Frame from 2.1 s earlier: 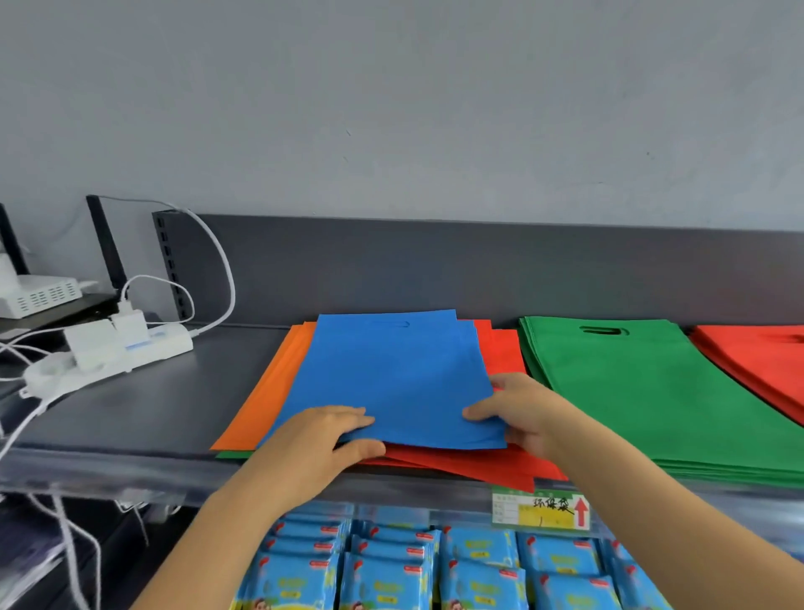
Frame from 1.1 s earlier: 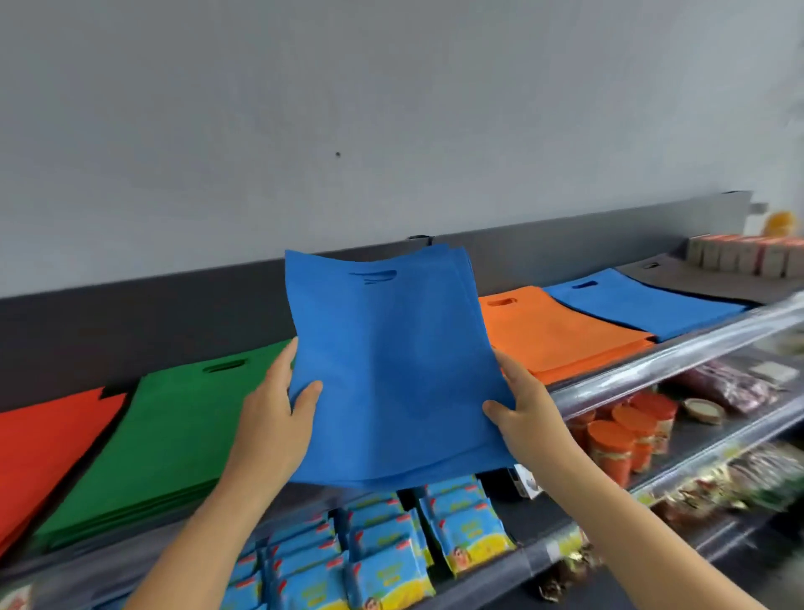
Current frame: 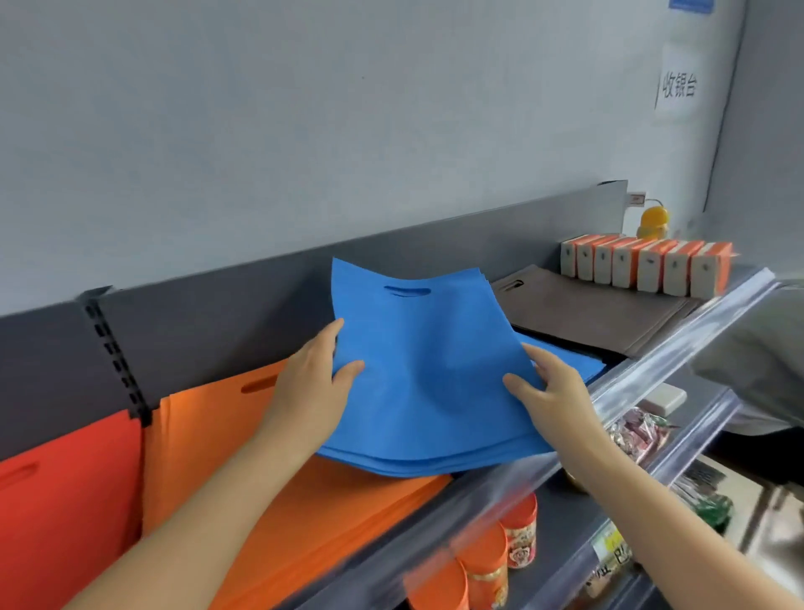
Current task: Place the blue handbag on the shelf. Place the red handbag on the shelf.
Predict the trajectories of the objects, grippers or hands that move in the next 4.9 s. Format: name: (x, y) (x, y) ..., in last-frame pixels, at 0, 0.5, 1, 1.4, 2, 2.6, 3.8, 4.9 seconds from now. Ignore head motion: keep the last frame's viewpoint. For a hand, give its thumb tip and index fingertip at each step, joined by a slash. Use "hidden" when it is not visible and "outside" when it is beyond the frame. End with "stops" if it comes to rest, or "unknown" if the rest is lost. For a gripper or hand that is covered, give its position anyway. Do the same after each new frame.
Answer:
bunch of blue handbags: (427, 375) (473, 370) (350, 372) stops
left hand: (359, 354)/(341, 310) (447, 385)/(420, 378) (389, 418)/(378, 409) outside unknown
right hand: (506, 373)/(502, 342) (542, 353)/(528, 326) (434, 386)/(412, 373) outside unknown

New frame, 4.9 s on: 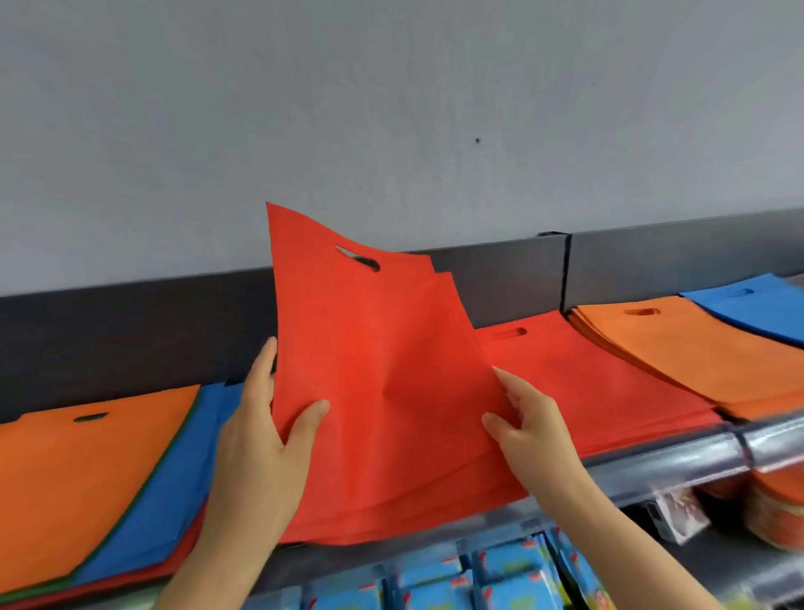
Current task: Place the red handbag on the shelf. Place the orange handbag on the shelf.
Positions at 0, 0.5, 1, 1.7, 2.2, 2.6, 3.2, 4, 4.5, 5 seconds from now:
bunch of red handbags: (383, 396) (535, 375) (526, 387) (491, 386) stops
bunch of orange handbags: (82, 478) (82, 478) (82, 478) (82, 478) (82, 478) (79, 471) (53, 471) (155, 419) (514, 388) (739, 331)
left hand: (326, 402)/(272, 333) (542, 368)/(482, 331) (577, 407)/(559, 388) (187, 484)/(183, 450) outside outside outside outside (436, 411)/(419, 355) (665, 337)/(648, 293)
right hand: (484, 419)/(477, 364) (679, 376)/(646, 324) (646, 392)/(606, 373) (298, 469)/(272, 451) (38, 580)/(76, 509) (70, 489)/(114, 499) (84, 450)/(122, 472) (183, 462)/(174, 423) (616, 422)/(623, 386) outside

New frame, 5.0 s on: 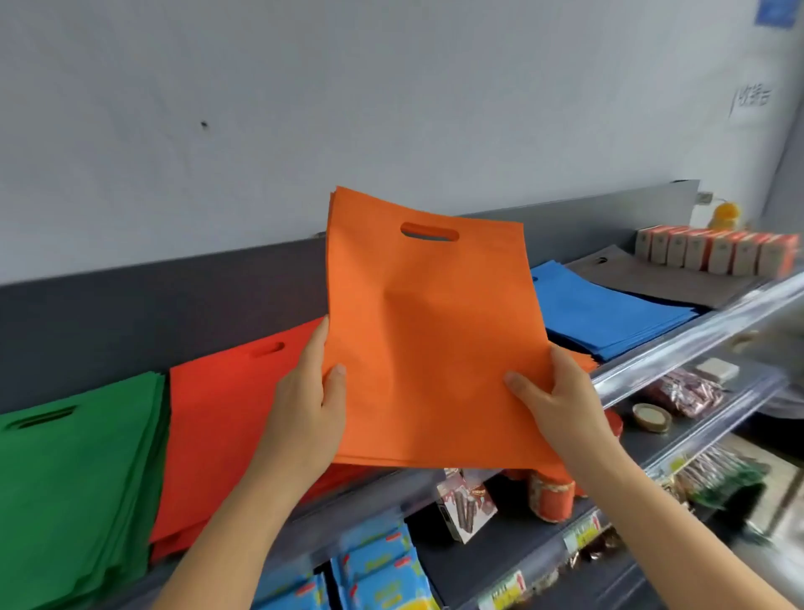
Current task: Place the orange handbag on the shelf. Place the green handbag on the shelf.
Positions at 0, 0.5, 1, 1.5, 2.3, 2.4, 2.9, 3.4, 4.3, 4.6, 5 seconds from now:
bunch of orange handbags: (433, 342) (471, 326) (489, 346) (204, 386) stops
left hand: (337, 364)/(325, 312) (410, 340)/(391, 297) (445, 371)/(434, 357) (311, 460)/(311, 442) unknown
right hand: (505, 368)/(518, 348) (524, 321)/(535, 286) (539, 345)/(500, 335) (409, 376)/(388, 356) outside outside outside outside outside outside outside

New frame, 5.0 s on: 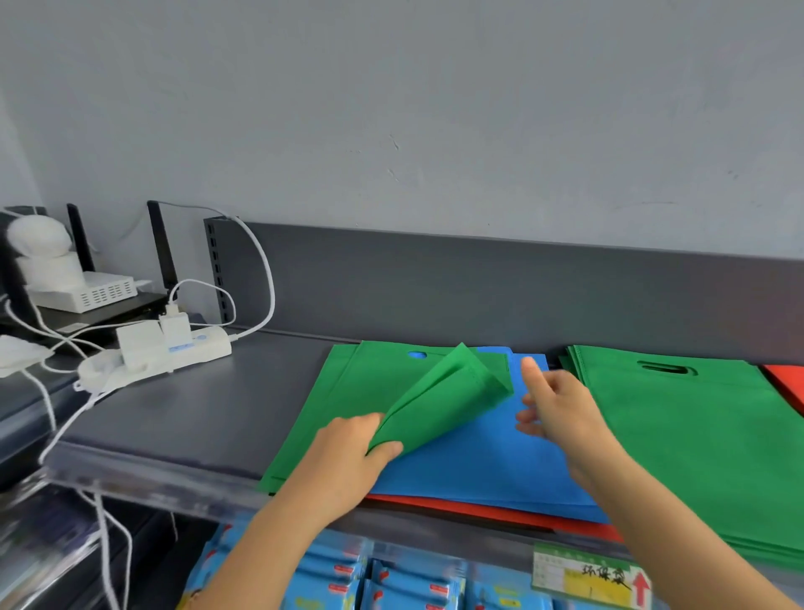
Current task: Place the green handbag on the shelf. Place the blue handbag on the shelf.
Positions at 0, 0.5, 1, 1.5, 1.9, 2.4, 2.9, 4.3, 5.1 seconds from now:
bunch of green handbags: (396, 400) (448, 405) (699, 390) (730, 441) stops
bunch of blue handbags: (484, 459) (484, 459) (484, 459) (484, 459) (484, 459) (484, 459) (467, 426) (462, 423) outside
left hand: (407, 436)/(394, 440) (394, 479)/(434, 453) (648, 488)/(708, 488) outside/(762, 497) (721, 506)/(695, 460) (495, 498)/(470, 442) (467, 470)/(440, 493) (449, 475)/(461, 475) outside
right hand: (518, 360)/(519, 385) (526, 447)/(526, 407) outside outside (771, 480)/(740, 428) (552, 511)/(543, 468) (551, 494)/(551, 488) (550, 463)/(547, 465) outside

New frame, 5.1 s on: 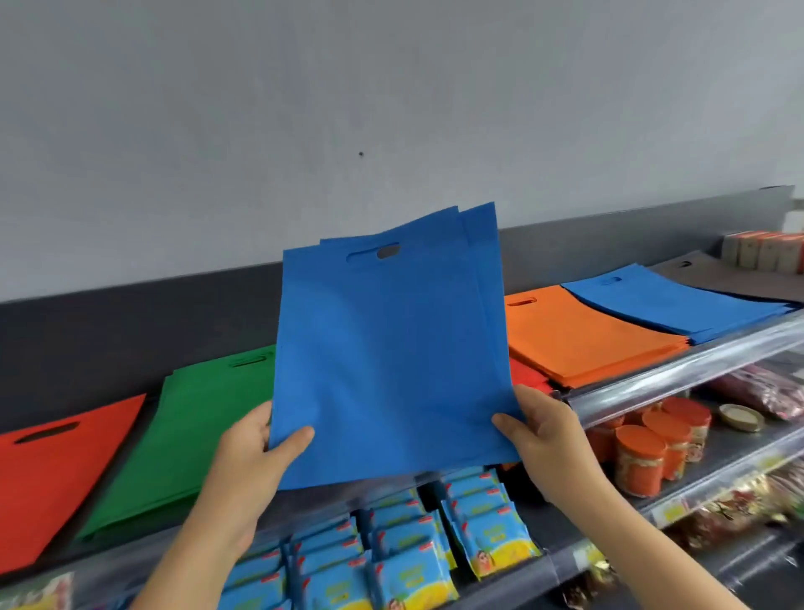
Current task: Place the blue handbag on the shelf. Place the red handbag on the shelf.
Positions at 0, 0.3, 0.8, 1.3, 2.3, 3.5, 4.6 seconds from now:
bunch of blue handbags: (392, 352) (507, 319) (582, 306) (615, 287) (633, 305) stops
left hand: (312, 433)/(316, 401) (472, 377)/(477, 360) (577, 310)/(566, 305) (652, 290)/(653, 277) (671, 313)/(657, 304) (72, 541)/(60, 509) outside
right hand: (498, 416)/(488, 414) (621, 386)/(606, 369) (688, 335)/(673, 318) (750, 286)/(733, 274) (696, 300)/(679, 288) (165, 470)/(144, 439) outside/(5, 500)

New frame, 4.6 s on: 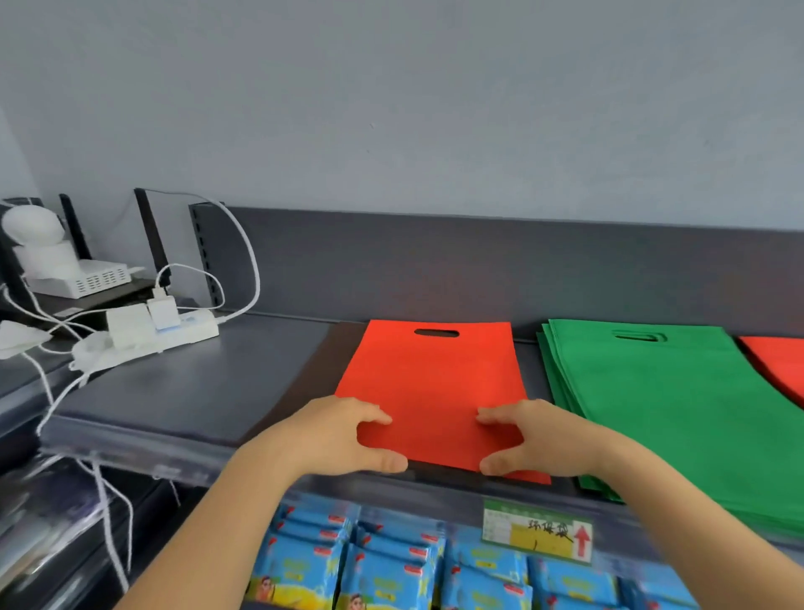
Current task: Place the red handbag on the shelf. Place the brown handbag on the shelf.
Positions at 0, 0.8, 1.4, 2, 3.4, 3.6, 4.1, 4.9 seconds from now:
red handbag: (433, 392) (428, 349) (480, 363) outside (788, 367) stops
brown handbag: (308, 377) (308, 377) (308, 377) (308, 377) (308, 377) (308, 377) (308, 377) (460, 375)
left hand: (409, 466)/(397, 412) (367, 380)/(352, 395) (391, 407)/(403, 397) outside (518, 437)/(508, 427) (396, 419)/(392, 420) (350, 452)/(338, 404) (348, 407)/(365, 399)
right hand: (473, 467)/(469, 405) (507, 360)/(525, 336) (572, 391)/(559, 359) outside (633, 452)/(612, 426) (486, 461)/(477, 420) (434, 422)/(464, 370) (527, 394)/(531, 364)

